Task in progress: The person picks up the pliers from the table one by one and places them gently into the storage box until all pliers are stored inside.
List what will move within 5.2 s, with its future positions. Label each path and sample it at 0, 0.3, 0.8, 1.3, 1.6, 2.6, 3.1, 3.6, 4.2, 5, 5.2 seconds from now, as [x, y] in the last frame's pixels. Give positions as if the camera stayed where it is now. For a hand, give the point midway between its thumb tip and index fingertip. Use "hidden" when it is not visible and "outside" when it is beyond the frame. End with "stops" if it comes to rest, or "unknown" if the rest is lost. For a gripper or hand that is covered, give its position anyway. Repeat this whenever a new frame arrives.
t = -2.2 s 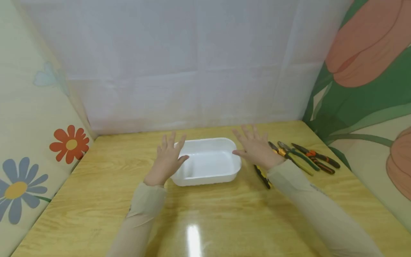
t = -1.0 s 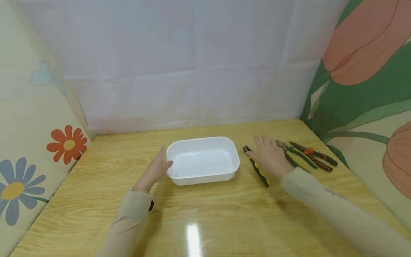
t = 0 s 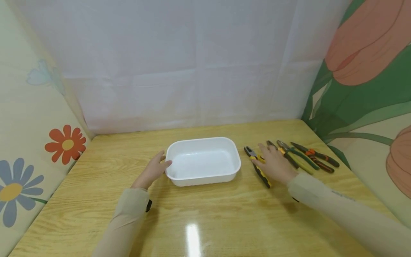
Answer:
yellow and black pliers: [257, 165] [257, 165] [257, 165] [257, 165] [256, 161] [256, 160] [254, 157] [255, 153] [252, 150] [248, 145] [245, 145]
right hand: [260, 152] [260, 156] [261, 164] [260, 164] [259, 164] [262, 162] [259, 159] [259, 157] [255, 157] [251, 153] [248, 152]

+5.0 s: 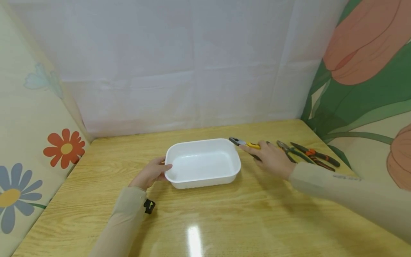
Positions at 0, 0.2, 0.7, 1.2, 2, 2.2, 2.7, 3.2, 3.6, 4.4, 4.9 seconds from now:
yellow and black pliers: [249, 146] [246, 146] [239, 147] [232, 148] [220, 150] [217, 152] [211, 155] [205, 157] [202, 162] [196, 167] [192, 171]
right hand: [251, 153] [248, 153] [241, 154] [235, 155] [222, 159] [220, 160] [214, 162] [208, 164] [206, 169] [202, 176] [198, 179]

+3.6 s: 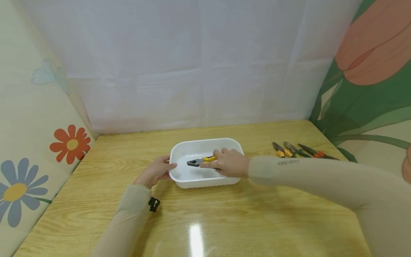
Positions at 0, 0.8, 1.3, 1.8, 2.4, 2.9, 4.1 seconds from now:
yellow and black pliers: [206, 162] [200, 167] [196, 171] [198, 172] stops
right hand: [211, 169] [206, 176] [202, 179] [207, 179] [212, 171] [221, 167] [225, 170]

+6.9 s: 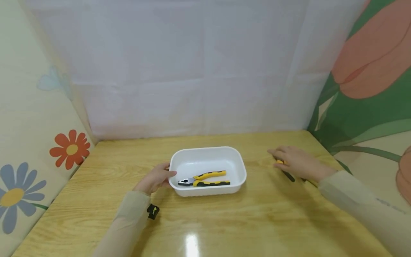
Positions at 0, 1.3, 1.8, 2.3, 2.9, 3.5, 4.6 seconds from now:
orange and dark gray pliers: [283, 165] [283, 165] [283, 165] [280, 162] [281, 161] [285, 159] [282, 151]
right hand: [275, 160] [284, 163] [284, 163] [279, 166] [280, 167] [283, 161] [280, 160]

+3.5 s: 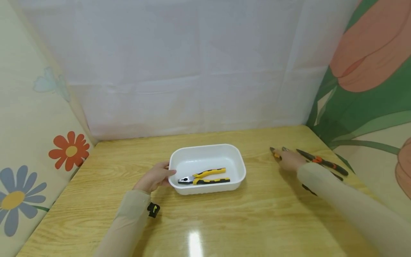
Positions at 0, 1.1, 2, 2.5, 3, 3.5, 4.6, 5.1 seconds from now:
orange and dark gray pliers: [279, 156] [273, 150] [263, 149] [253, 149] [244, 149] [236, 149] [216, 154] [209, 156]
right hand: [282, 157] [278, 156] [270, 156] [260, 156] [250, 155] [241, 157] [222, 159] [213, 162]

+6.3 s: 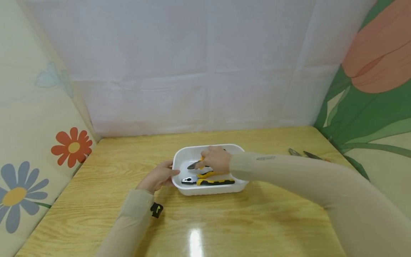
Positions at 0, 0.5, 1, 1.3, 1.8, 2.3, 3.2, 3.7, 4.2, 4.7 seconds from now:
right hand: [204, 172] [203, 170] [204, 169] [206, 169] [204, 172] [214, 165] [227, 164] [231, 163] [237, 162] [244, 161]

